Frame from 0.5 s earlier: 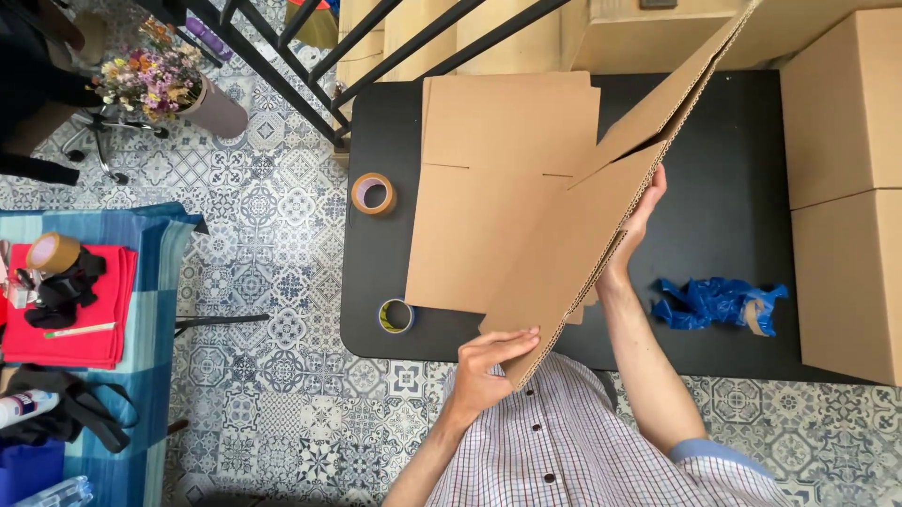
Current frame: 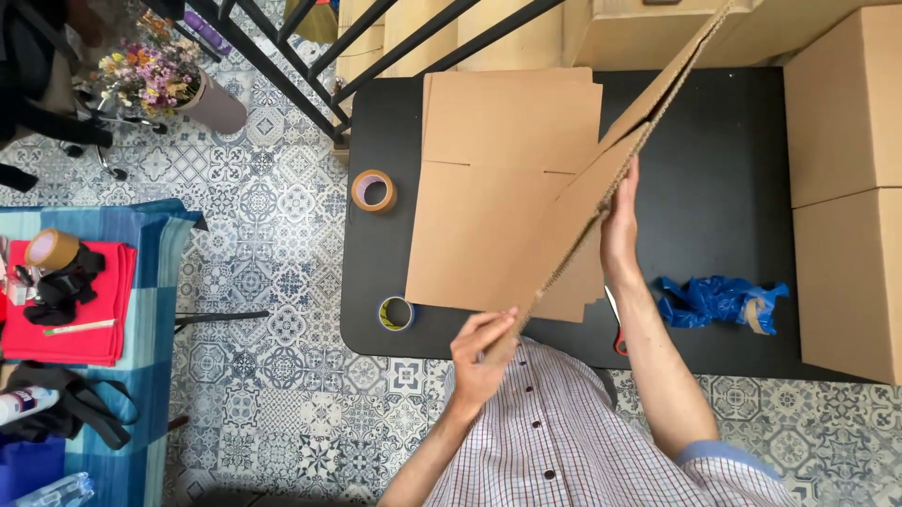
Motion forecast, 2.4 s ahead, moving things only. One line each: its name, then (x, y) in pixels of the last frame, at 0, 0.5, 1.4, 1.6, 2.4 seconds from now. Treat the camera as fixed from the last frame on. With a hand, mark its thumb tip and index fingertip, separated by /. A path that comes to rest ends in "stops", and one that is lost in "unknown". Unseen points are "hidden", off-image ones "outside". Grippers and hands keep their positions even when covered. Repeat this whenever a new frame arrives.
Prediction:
flattened cardboard box: (592, 204) (518, 172) (502, 212) (504, 219) (505, 201)
left hand: (513, 337)/(514, 317) (380, 285)/(382, 275) (408, 303)/(415, 298) (414, 308)/(422, 307) (441, 296)/(465, 320)
right hand: (625, 179)/(635, 150) (562, 277)/(571, 269) (587, 291)/(589, 280) (583, 295)/(592, 283) (576, 292)/(581, 262)

